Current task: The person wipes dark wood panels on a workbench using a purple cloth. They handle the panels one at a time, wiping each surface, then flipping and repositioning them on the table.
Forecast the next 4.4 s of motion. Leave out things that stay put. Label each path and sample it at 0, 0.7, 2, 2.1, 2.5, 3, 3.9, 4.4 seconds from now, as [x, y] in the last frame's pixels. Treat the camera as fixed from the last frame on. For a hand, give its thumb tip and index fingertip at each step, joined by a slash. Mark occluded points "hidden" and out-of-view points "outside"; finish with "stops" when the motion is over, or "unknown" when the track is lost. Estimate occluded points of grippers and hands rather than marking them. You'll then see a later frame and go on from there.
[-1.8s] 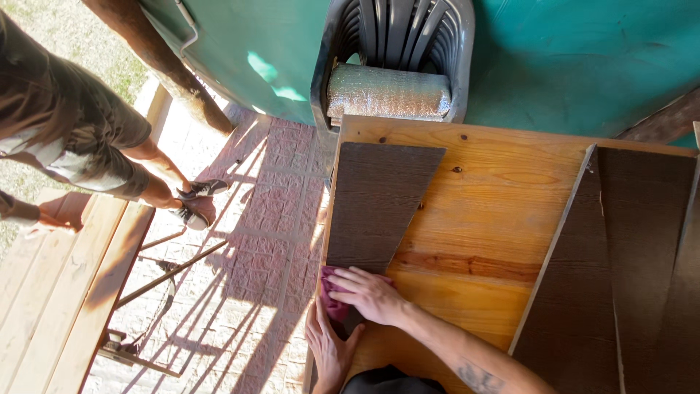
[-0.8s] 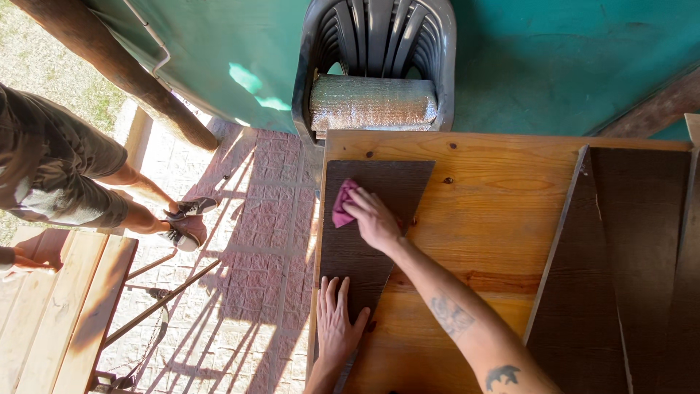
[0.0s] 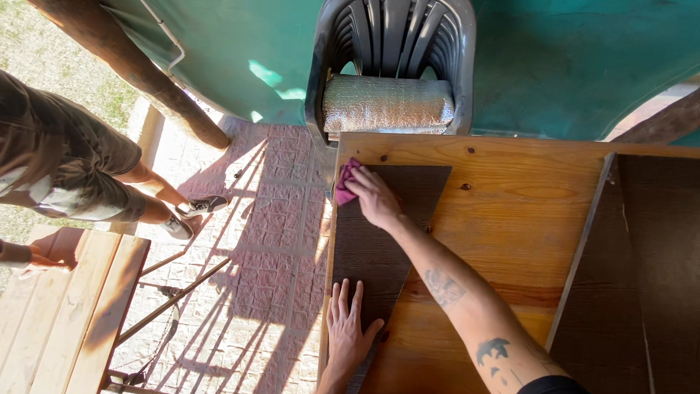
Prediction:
purple cloth: [347, 182] [371, 172] [373, 252] [378, 223] [326, 316] [355, 283] [343, 361] [468, 358]
left hand: [382, 319]/[360, 282] [382, 318]/[360, 282] [376, 335]/[358, 306] [373, 354]/[354, 321] [361, 391]/[323, 361] outside/[323, 367] outside/[324, 373] outside/[477, 381]
right hand: [358, 190]/[344, 183] [385, 176]/[368, 168] [385, 253]/[370, 263] [395, 230]/[377, 231] [338, 331]/[322, 335] [372, 308]/[349, 306] [361, 393]/outside outside

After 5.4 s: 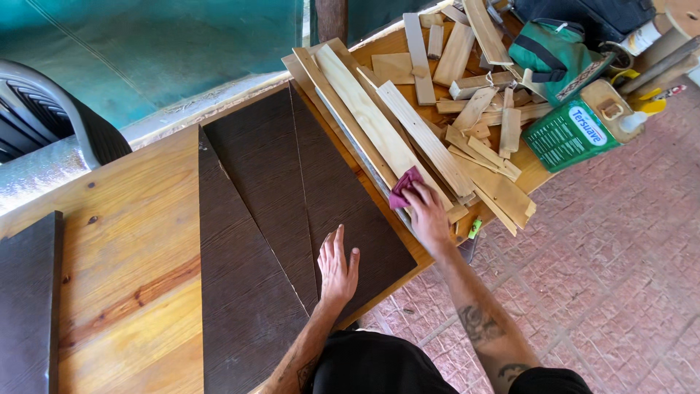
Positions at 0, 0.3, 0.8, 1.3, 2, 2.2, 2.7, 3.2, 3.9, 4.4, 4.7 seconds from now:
purple cloth: [405, 188] [419, 198] stops
dark triangular wood panel: [24, 306] [24, 306] [24, 306] [24, 306] [24, 306] [32, 336] [22, 347] [17, 342] [90, 242] [142, 244] [153, 245]
left hand: [356, 249]/[341, 225] [340, 251]/[327, 230] [287, 308]/[274, 288] outside/[123, 382] outside [8, 389]/outside outside outside [14, 279]/[2, 261] [91, 261]/[83, 248] [110, 260]/[100, 249]
right hand: [416, 203]/[403, 190] [397, 219]/[391, 202] [329, 273]/[320, 261] [172, 355]/[162, 344] outside/[33, 370] [50, 369]/[66, 341] [0, 372]/[58, 337] [1, 325]/[53, 296] [107, 251]/[131, 228] [152, 240]/[176, 222] [167, 239]/[190, 222]

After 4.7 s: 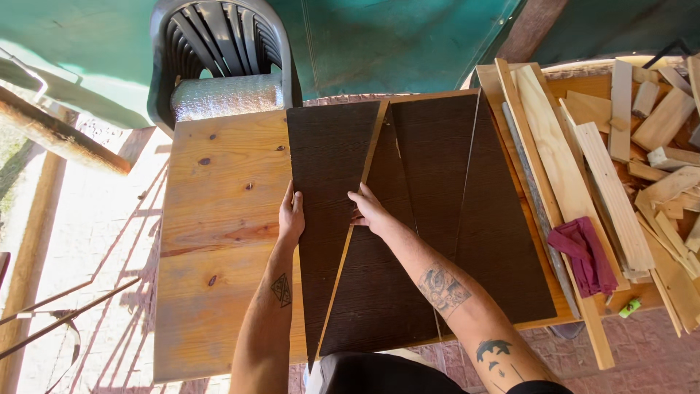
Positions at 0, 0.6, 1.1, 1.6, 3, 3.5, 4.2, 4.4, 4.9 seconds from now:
left hand: [298, 190]/[290, 177] [305, 194]/[298, 185] [329, 205]/[297, 185] [316, 196]/[299, 186] [341, 326]/[327, 297] [351, 346]/[335, 312] [418, 319]/[404, 295] [412, 316]/[400, 294] [390, 305]/[377, 287]
right hand: [347, 192]/[361, 184] [361, 188]/[367, 186] [378, 221]/[381, 210] [380, 225]/[383, 215] [397, 310]/[395, 294] [447, 327]/[445, 308] [495, 283]/[485, 270] [493, 279]/[481, 266] [474, 269]/[466, 258]

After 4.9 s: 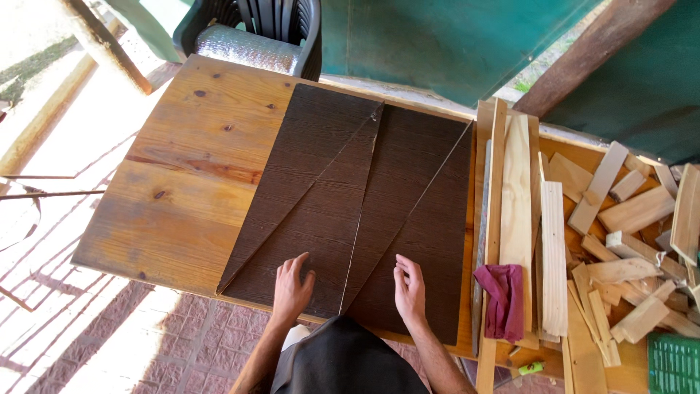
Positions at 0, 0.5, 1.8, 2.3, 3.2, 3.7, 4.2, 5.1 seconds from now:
dark triangular wood panel: [300, 151] [300, 155] [293, 151] [282, 143] [175, 147] [182, 133] [182, 130] [182, 123]
left hand: [311, 273]/[307, 254] [285, 193]/[281, 177] [267, 144]/[262, 144] [235, 142]/[241, 153] [115, 145]/[120, 138] [136, 125]/[140, 116] [141, 127]/[149, 116] [134, 121]/[141, 108]
right hand: [398, 268]/[396, 256] [326, 217]/[329, 199] [294, 140]/[314, 157] [298, 152]/[308, 164] [187, 159]/[199, 163] [182, 130]/[204, 139] [170, 118]/[199, 130] [177, 118]/[200, 126]

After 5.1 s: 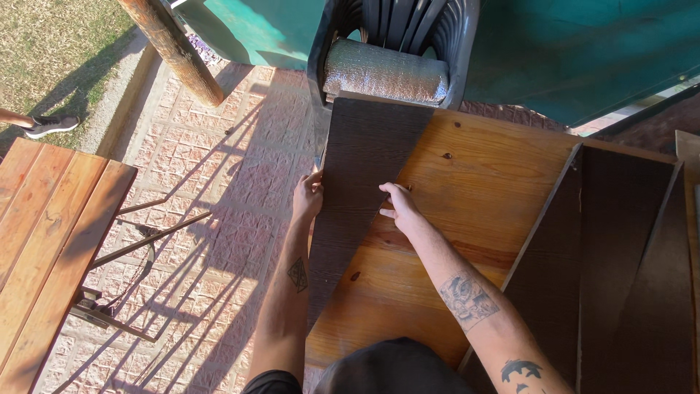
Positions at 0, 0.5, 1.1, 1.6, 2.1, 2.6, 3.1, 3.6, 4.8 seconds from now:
dark triangular wood panel: [542, 306] [542, 306] [542, 306] [542, 306] [542, 306] [537, 311] [520, 301] [528, 308] [505, 303]
left hand: [322, 186]/[324, 168] [324, 184]/[326, 167] [311, 198]/[314, 179] [403, 303]/[409, 303] [470, 311]/[476, 309] [526, 300]/[521, 272] [503, 295]/[494, 276] [507, 293]/[492, 273] [477, 284]/[476, 257]
right hand: [378, 184]/[386, 183] [380, 183]/[387, 183] [383, 186]/[392, 186] [411, 285]/[409, 274] [510, 306]/[505, 293] [581, 342]/[588, 294] [558, 337]/[570, 292] [582, 337]/[587, 311] [570, 293]/[555, 271]

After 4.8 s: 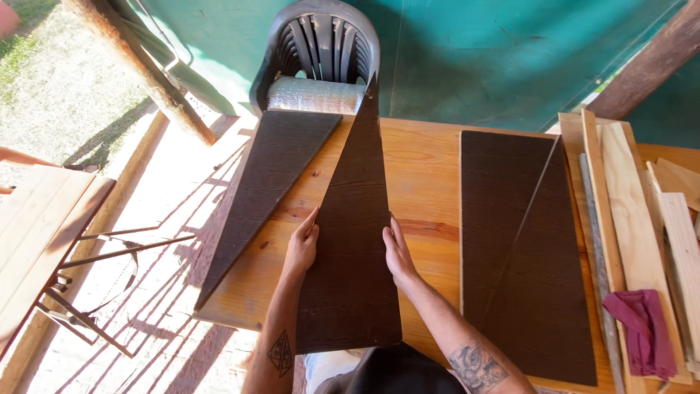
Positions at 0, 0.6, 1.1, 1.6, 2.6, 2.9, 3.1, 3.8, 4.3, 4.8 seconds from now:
dark triangular wood panel: [353, 250] [285, 252] [282, 254] [281, 253] [283, 254] [282, 253] [282, 251] [283, 254] [282, 255] [276, 252]
left hand: [316, 227]/[318, 206] [262, 220]/[268, 203] [265, 224]/[270, 212] [266, 232]/[267, 212] [266, 235]/[271, 216] [263, 237]/[270, 214] [264, 240]/[271, 217] [264, 241]/[270, 217] [267, 245]/[270, 217] [265, 254]/[267, 224]
right hand: [385, 225]/[392, 218] [321, 229]/[332, 221] [318, 232]/[327, 226] [316, 233]/[325, 227] [321, 232]/[330, 227] [322, 233]/[330, 228] [319, 233]/[328, 229] [315, 232]/[330, 232] [320, 235]/[329, 233] [304, 241]/[320, 237]

